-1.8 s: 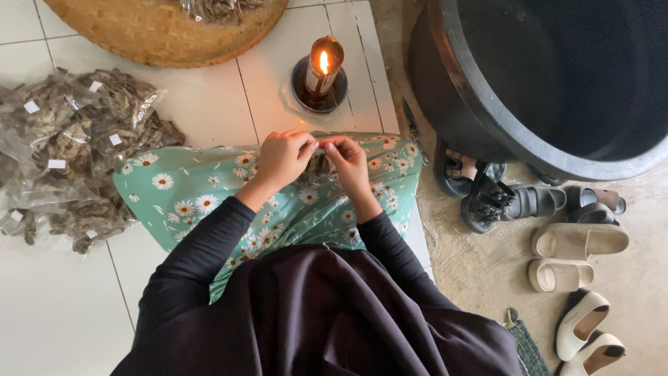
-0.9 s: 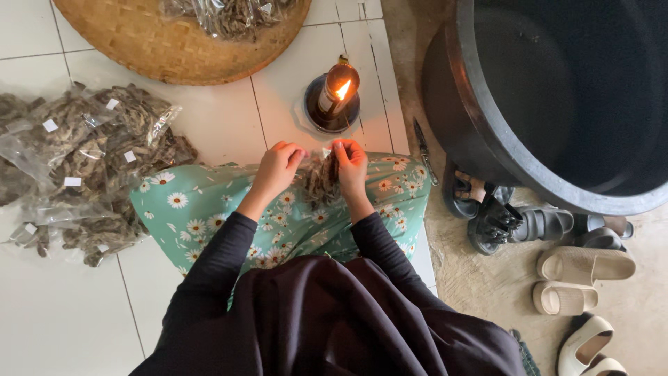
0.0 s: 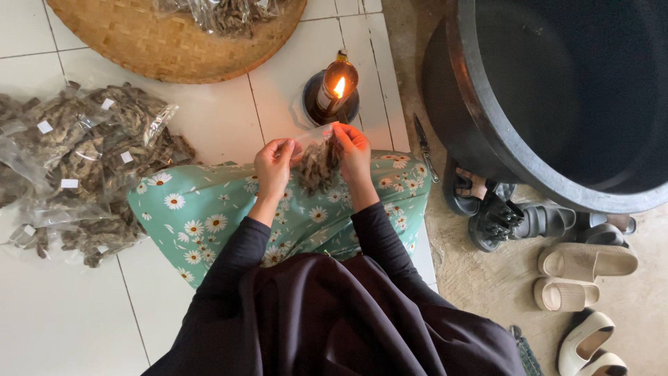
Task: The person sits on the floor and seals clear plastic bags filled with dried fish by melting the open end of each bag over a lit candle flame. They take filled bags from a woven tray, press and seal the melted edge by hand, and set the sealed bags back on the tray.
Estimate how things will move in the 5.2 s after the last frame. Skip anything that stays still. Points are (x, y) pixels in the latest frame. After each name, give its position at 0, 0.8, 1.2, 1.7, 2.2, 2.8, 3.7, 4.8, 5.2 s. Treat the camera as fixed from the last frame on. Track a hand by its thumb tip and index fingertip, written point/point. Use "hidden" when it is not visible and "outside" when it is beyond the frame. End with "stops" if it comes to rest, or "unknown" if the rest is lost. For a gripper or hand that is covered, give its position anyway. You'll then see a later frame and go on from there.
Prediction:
small clear plastic bag of dried fish: (318, 161) (324, 146) (327, 144) (328, 144) (329, 145) (331, 144) (335, 143) (339, 137) (343, 133)
left hand: (291, 142)/(295, 142) (320, 114)/(316, 117) (322, 110)/(321, 114) (323, 109)/(321, 113) (328, 107)/(323, 114) (328, 107)/(324, 113) stops
right hand: (340, 130)/(334, 127) (338, 112)/(334, 111) (341, 108)/(339, 107) (341, 107)/(339, 108) (342, 107)/(341, 108) (344, 106)/(343, 106) (348, 104)/(347, 105) (355, 97)/(353, 97) (358, 93)/(357, 93)

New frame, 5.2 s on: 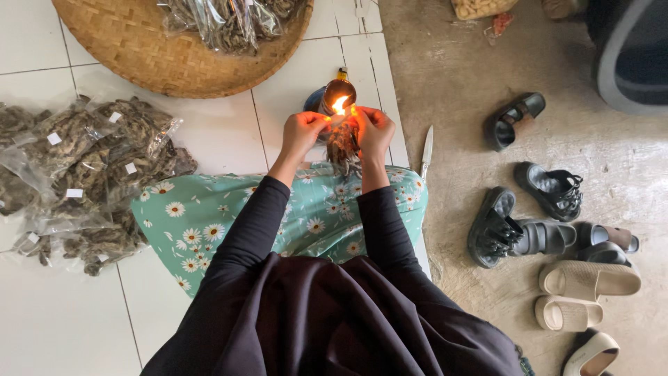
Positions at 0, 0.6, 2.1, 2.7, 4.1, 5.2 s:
small clear plastic bag of dried fish: (343, 147) (346, 145) (352, 144) (347, 146) (343, 193) (325, 233)
left hand: (325, 119)/(328, 124) (326, 121)/(328, 126) (330, 119)/(330, 118) (323, 128)/(324, 123) (333, 187)/(332, 181) (321, 219)/(317, 215)
right hand: (359, 109)/(358, 109) (360, 108)/(359, 108) (367, 101)/(367, 103) (361, 105)/(361, 107) (372, 177)/(376, 174) (337, 224)/(338, 210)

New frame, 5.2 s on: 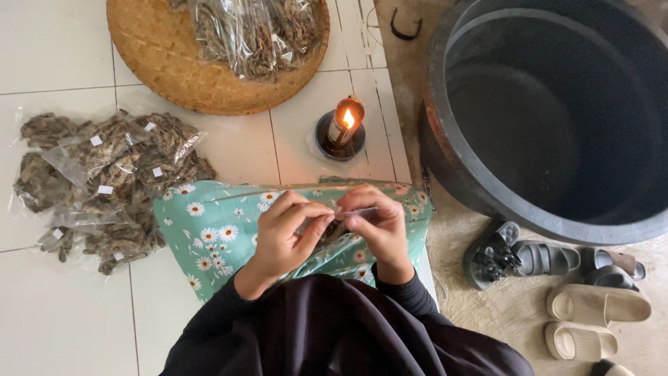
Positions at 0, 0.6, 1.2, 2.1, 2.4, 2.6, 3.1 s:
small clear plastic bag of dried fish: (334, 228) (338, 222) (341, 215) (339, 205) stops
left hand: (330, 213)/(327, 208) (336, 198)/(334, 192) (340, 192)/(335, 190) (340, 176)/(338, 174) (339, 183)/(336, 179) stops
right hand: (346, 220)/(346, 209) (345, 202)/(346, 197) (349, 200)/(346, 186) (353, 178)/(352, 170) (349, 182)/(345, 181) (351, 180)/(344, 179) (357, 176)/(346, 178)

